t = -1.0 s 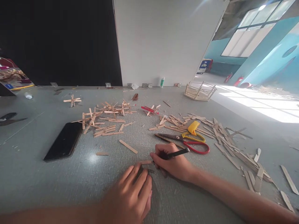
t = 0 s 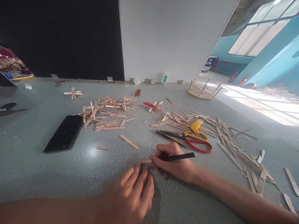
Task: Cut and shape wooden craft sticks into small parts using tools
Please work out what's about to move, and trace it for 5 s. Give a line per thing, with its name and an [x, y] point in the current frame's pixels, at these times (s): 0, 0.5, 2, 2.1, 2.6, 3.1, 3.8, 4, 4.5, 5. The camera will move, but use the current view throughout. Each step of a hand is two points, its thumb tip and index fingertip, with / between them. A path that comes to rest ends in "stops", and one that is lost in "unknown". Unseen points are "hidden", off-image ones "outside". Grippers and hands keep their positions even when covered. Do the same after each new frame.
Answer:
black pen: [178, 157] [177, 154] [177, 154] [178, 155] [178, 155] [181, 142] [179, 152] stops
left hand: [152, 190]/[153, 175] [153, 199]/[159, 188] [154, 192]/[154, 178] [153, 192]/[154, 178] [153, 192]/[153, 178] [154, 202]/[155, 184] [152, 191]/[152, 175] [151, 189]/[152, 173] [154, 189]/[153, 171] [154, 191]/[154, 172]
right hand: [148, 159]/[160, 164] [148, 158]/[160, 164] [149, 156]/[161, 163] [150, 156]/[160, 163] [148, 157]/[160, 164] [158, 136]/[167, 148] [149, 154]/[160, 161] [150, 153]/[162, 160] [150, 156]/[161, 162] [150, 154]/[161, 161]

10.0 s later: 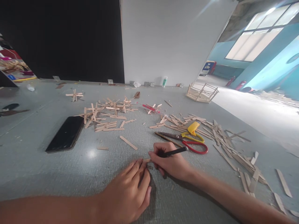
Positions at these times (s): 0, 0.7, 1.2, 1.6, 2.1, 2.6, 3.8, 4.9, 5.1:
black pen: [172, 152] [170, 150] [170, 151] [172, 151] [170, 151] [170, 152] [170, 153] [174, 140] [174, 140]
left hand: [152, 187]/[151, 171] [152, 186]/[151, 170] [151, 187]/[151, 170] [152, 188]/[151, 171] [151, 187]/[151, 171] [151, 187]/[151, 171] [150, 184]/[149, 170] [143, 196]/[150, 193] [138, 168]/[141, 164]
right hand: [149, 152]/[158, 160] [147, 152]/[156, 161] [150, 153]/[160, 161] [147, 151]/[156, 160] [145, 152]/[156, 161] [148, 153]/[158, 161] [146, 153]/[157, 161] [156, 135]/[165, 145] [157, 135]/[164, 145]

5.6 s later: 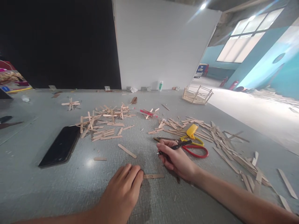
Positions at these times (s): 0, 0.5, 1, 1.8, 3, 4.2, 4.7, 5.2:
black pen: [175, 147] [174, 148] [174, 149] [161, 144] [149, 147] stops
wooden craft stick: [152, 176] [153, 176] [155, 178] [156, 180] [145, 171] hidden [149, 172] [156, 175]
yellow utility knife: [192, 131] [192, 131] [192, 131] [192, 131] [189, 132] [206, 121] [193, 165] [196, 173]
left hand: [136, 178]/[144, 177] [136, 176]/[143, 182] [137, 182]/[147, 189] [141, 181]/[149, 185] [146, 204]/[156, 186] [142, 200]/[154, 186] [138, 186]/[157, 173] outside/[165, 187]
right hand: [155, 142]/[163, 153] [155, 143]/[163, 153] [154, 143]/[161, 154] [155, 149]/[152, 132] [192, 129]/[192, 125] [180, 121]/[175, 121] [167, 157]/[162, 161] [160, 172]/[165, 175]

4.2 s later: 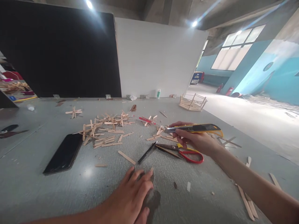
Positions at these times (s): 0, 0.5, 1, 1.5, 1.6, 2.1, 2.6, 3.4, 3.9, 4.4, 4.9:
wooden craft stick: hidden [148, 179] [154, 181] stops
yellow utility knife: [196, 129] [188, 170] [189, 176] [187, 176] [186, 176] [187, 176] [186, 179] [185, 177] [182, 179] [185, 184] [186, 183]
left hand: [141, 207]/[153, 192] [137, 191]/[155, 178] outside/[163, 193] [148, 221]/[162, 187] [147, 219]/[163, 186] [144, 214]/[163, 188] [145, 217]/[163, 187] [144, 218]/[162, 186] [146, 223]/[162, 186] outside/[160, 190] outside/[163, 188]
right hand: [175, 130]/[170, 128] [164, 163]/[160, 167] [157, 177]/[162, 180] [157, 171]/[164, 181] [156, 170]/[163, 181] [156, 172]/[162, 181] [156, 172]/[161, 179] [156, 171]/[160, 179] [154, 170]/[161, 181] [153, 171]/[164, 181] [154, 172]/[166, 182]

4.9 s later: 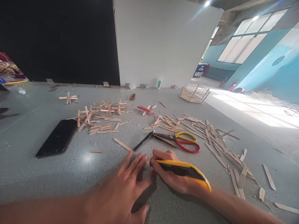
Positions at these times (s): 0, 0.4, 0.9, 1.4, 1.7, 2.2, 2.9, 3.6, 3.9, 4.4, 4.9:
yellow utility knife: [181, 170] [182, 168] [180, 162] [178, 162] [178, 163] [181, 166] stops
left hand: [142, 207]/[157, 173] [141, 209]/[156, 173] [144, 211]/[157, 168] [148, 216]/[157, 167] [146, 213]/[155, 166] [151, 213]/[153, 167] [143, 216]/[154, 169] [143, 216]/[154, 169] [144, 214]/[155, 170] [144, 212]/[156, 168] [144, 212]/[155, 166]

